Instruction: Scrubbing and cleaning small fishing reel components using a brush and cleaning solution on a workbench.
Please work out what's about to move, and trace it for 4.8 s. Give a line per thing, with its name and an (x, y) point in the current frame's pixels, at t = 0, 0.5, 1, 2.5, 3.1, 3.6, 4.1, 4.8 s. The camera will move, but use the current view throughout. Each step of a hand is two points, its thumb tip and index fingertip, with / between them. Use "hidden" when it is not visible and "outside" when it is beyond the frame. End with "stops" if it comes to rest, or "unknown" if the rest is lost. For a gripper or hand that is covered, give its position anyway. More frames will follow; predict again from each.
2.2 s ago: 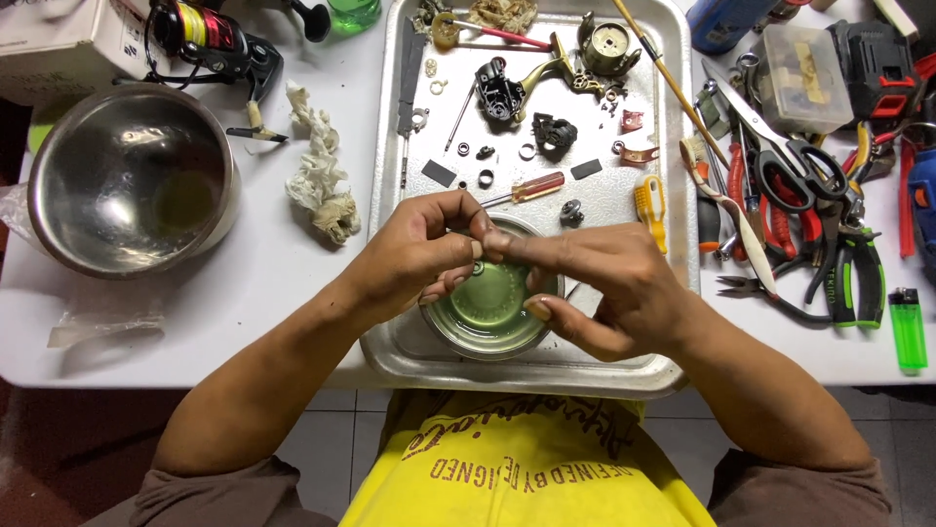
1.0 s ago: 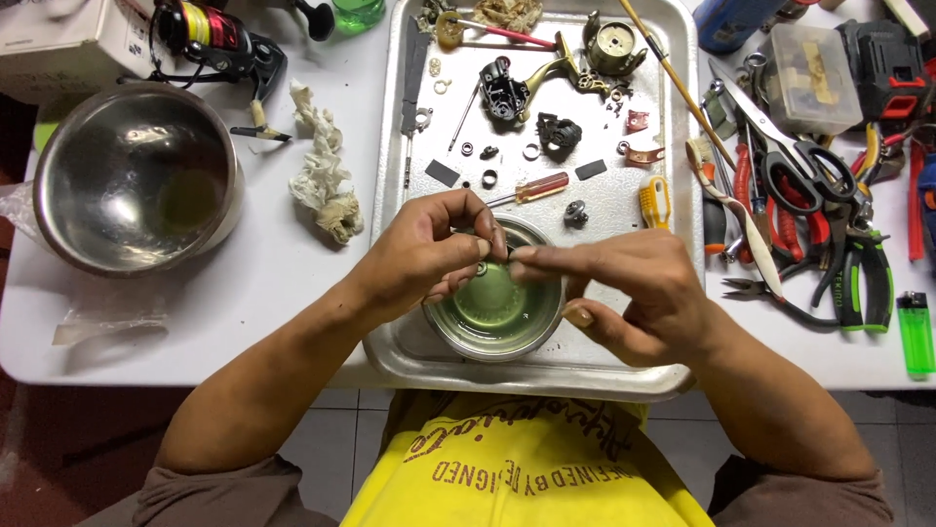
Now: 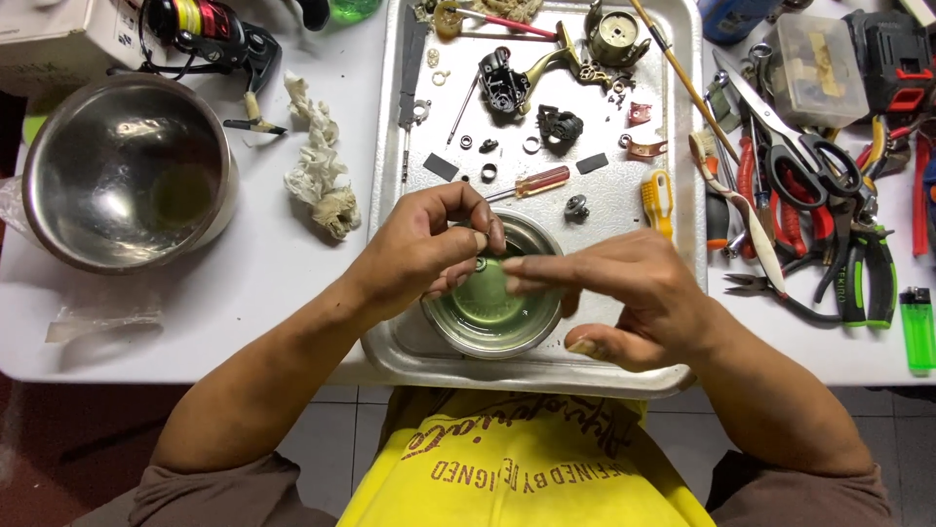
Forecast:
left hand: (482, 241)/(486, 234) (481, 240)/(485, 233) (479, 241)/(483, 233) (476, 240)/(483, 234) (479, 239)/(481, 233) (486, 263)/(480, 248) (487, 290)/(481, 262) (452, 237)/(435, 214)
right hand: (570, 341)/(517, 269) (583, 352)/(520, 272) (586, 351)/(514, 268) (607, 351)/(516, 258) (622, 345)/(522, 259) (643, 321)/(548, 235) (629, 315)/(545, 230) (514, 302)/(498, 273)

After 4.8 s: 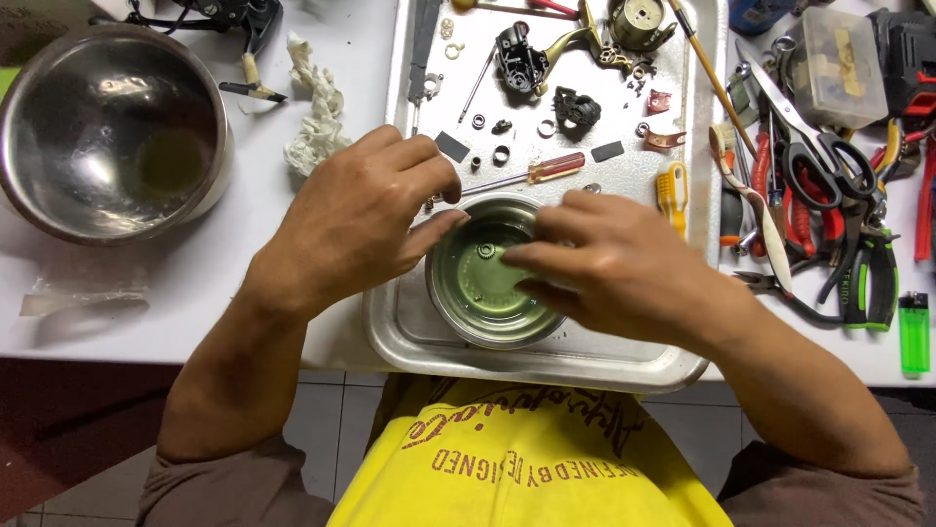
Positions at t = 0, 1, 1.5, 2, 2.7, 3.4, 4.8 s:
small metal ball bearing: hidden hidden (516, 238) (516, 237) (509, 219) (500, 223) (503, 224)
left hand: (462, 220)/(446, 195) (486, 245)/(474, 226) (509, 245)/(500, 231) (508, 245)/(509, 231) (500, 224)/(497, 212) (496, 217)/(494, 202) (491, 220)/(498, 210)
right hand: (524, 290)/(509, 259) (508, 276)/(516, 268) (529, 248)/(528, 228) (525, 244)/(525, 231) (535, 247)/(519, 210) (552, 275)/(533, 224) (570, 274)/(539, 227)

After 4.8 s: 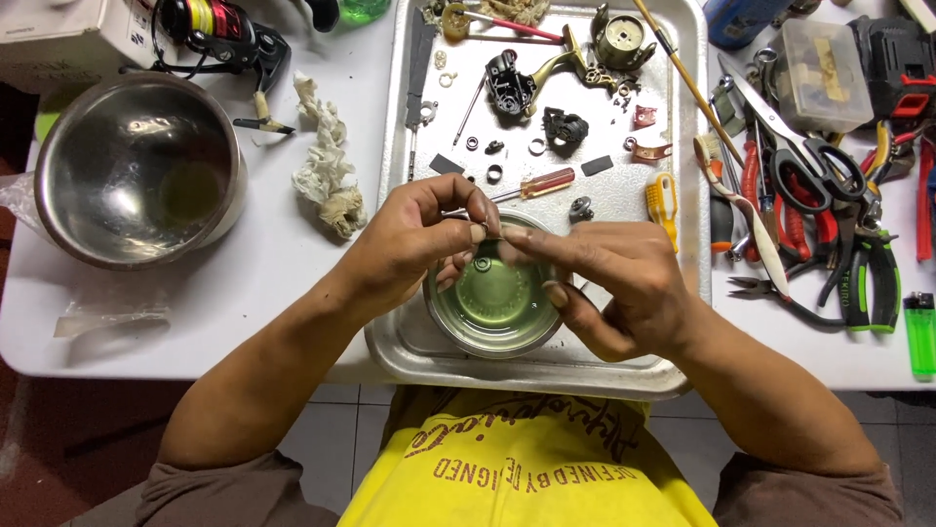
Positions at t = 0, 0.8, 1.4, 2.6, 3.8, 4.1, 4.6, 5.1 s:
right hand: (553, 282)/(520, 238) (556, 289)/(527, 234) (551, 280)/(525, 216) (551, 287)/(513, 240) (536, 311)/(501, 241) (556, 308)/(520, 239) (553, 314)/(515, 231) (571, 312)/(516, 239)

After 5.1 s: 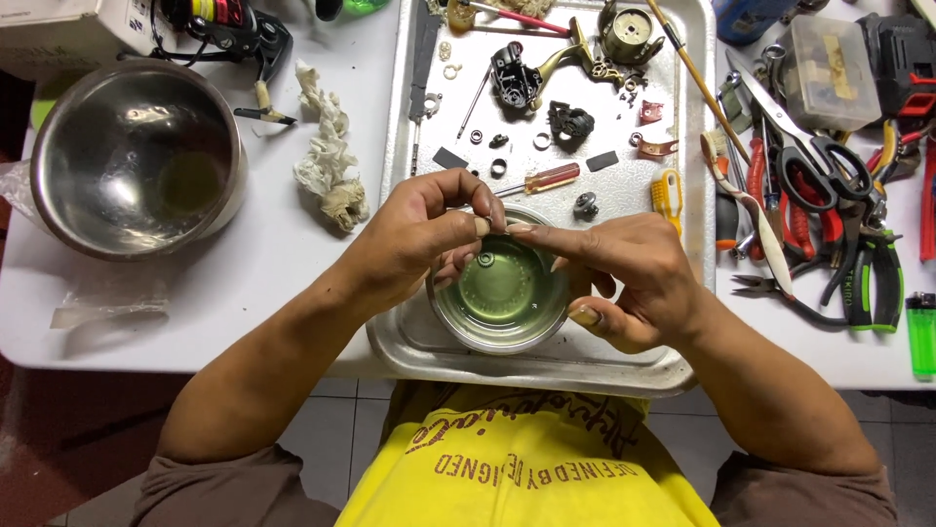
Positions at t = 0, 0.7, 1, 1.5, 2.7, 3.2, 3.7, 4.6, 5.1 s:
crumpled white tissue: (326, 154) (326, 154) (326, 154) (326, 154) (326, 154) (326, 154) (324, 125) (468, 160) (509, 180)
left hand: (482, 226)/(491, 220) (492, 277)/(494, 249) (491, 289)/(505, 255) (467, 203)/(446, 196) (336, 104)/(312, 117) (369, 160)/(322, 104) (327, 121)/(326, 98) (423, 150)/(395, 109) (501, 215)/(471, 148)
right hand: (579, 309)/(523, 234) (606, 291)/(554, 222) (600, 293)/(552, 221) (523, 253)/(525, 220) (496, 299)/(507, 298) (514, 277)/(533, 273) (506, 286)/(522, 284) (500, 244)/(511, 225) (510, 198)/(526, 183)

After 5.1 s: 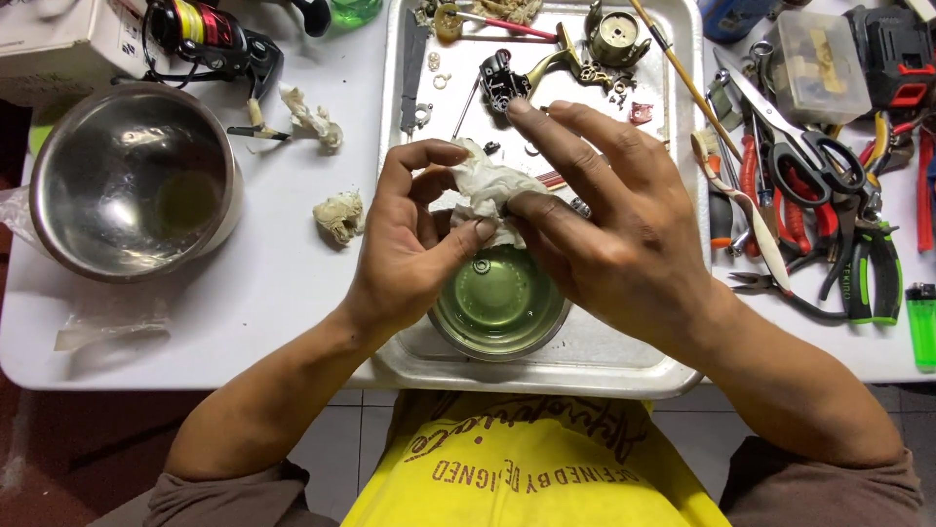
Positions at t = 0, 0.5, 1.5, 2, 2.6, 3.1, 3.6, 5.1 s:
crumpled white tissue: (491, 195) (508, 217) (554, 254) (586, 268) (581, 264) (594, 253) (581, 255) (551, 267)
left hand: (492, 224)/(459, 159) (491, 235)/(466, 170) (510, 259)/(515, 249) (555, 266)/(569, 253) (555, 266)/(564, 253) (528, 237)/(540, 221) (520, 236)/(529, 227) (525, 237)/(530, 226)
right hand: (500, 207)/(515, 192) (534, 269)/(539, 178) (535, 268)/(526, 234) (570, 259)/(568, 260) (569, 252)/(567, 253) (561, 248)/(589, 222) (558, 253)/(586, 246) (542, 267)/(549, 210)

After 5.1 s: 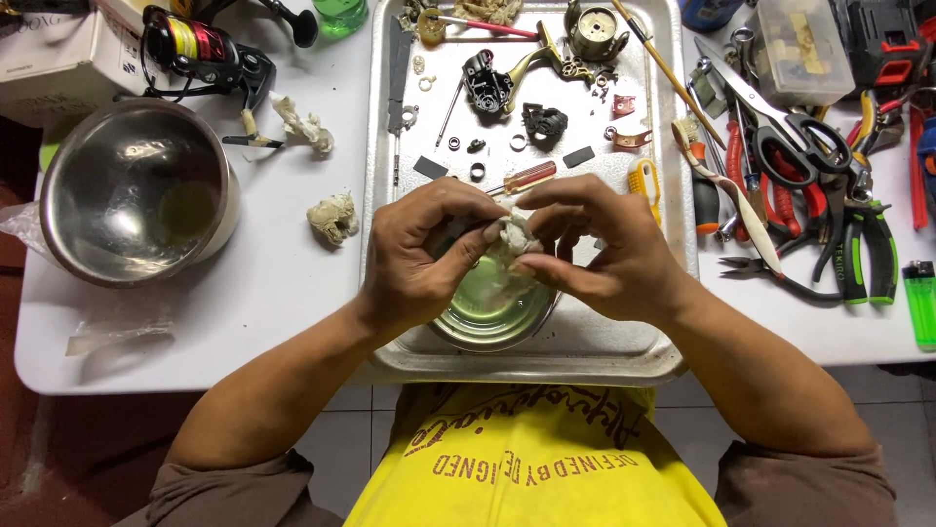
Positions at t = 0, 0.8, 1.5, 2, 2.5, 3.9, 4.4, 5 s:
crumpled white tissue: (512, 249) (530, 274) (516, 257) (517, 255) (514, 260) (503, 260) (502, 258) (462, 208)
left hand: (499, 226)/(504, 215) (510, 236)/(515, 228) (500, 225)/(503, 198) (506, 230)/(502, 200) (503, 229)/(495, 190) (509, 244)/(514, 196) (504, 239)/(503, 189) (451, 191)/(423, 138)
right hand: (518, 256)/(521, 199) (523, 243)/(517, 239) (522, 239)/(523, 214) (528, 228)/(521, 211) (530, 229)/(528, 220) (533, 237)/(526, 239) (532, 238)/(533, 232) (586, 226)/(589, 215)

